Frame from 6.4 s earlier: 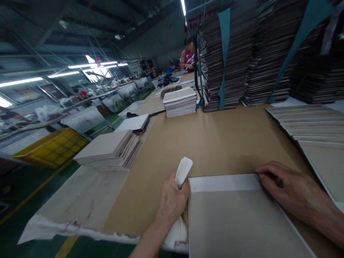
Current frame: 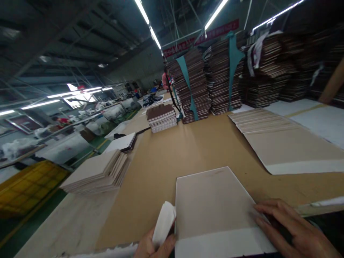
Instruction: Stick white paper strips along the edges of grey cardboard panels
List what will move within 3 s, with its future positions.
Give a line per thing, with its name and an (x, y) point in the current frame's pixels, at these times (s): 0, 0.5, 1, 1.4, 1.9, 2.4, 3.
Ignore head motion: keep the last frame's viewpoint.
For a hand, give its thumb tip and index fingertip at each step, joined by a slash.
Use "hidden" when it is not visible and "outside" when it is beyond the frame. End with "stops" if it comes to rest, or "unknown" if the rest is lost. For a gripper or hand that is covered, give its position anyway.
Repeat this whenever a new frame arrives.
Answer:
bundle of white paper strips: hidden (178, 215) (196, 214) (196, 212) (197, 212) (195, 208) (181, 202)
right hand: (258, 224)/(253, 211) (217, 210)/(224, 223) (203, 204)/(211, 220) (206, 204)/(205, 209) (207, 204)/(214, 219) (211, 198)/(207, 196) (216, 189)/(219, 200)

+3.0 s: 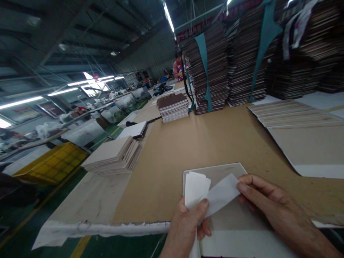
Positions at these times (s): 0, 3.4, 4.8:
bundle of white paper strips: (195, 192) (182, 169) (181, 167)
white paper strip: (220, 195) (216, 174) (213, 172)
left hand: (209, 199)/(207, 205) (186, 174)/(180, 169) (186, 172)/(180, 167)
right hand: (237, 184)/(237, 195) (239, 167)/(244, 163) (238, 164)/(240, 164)

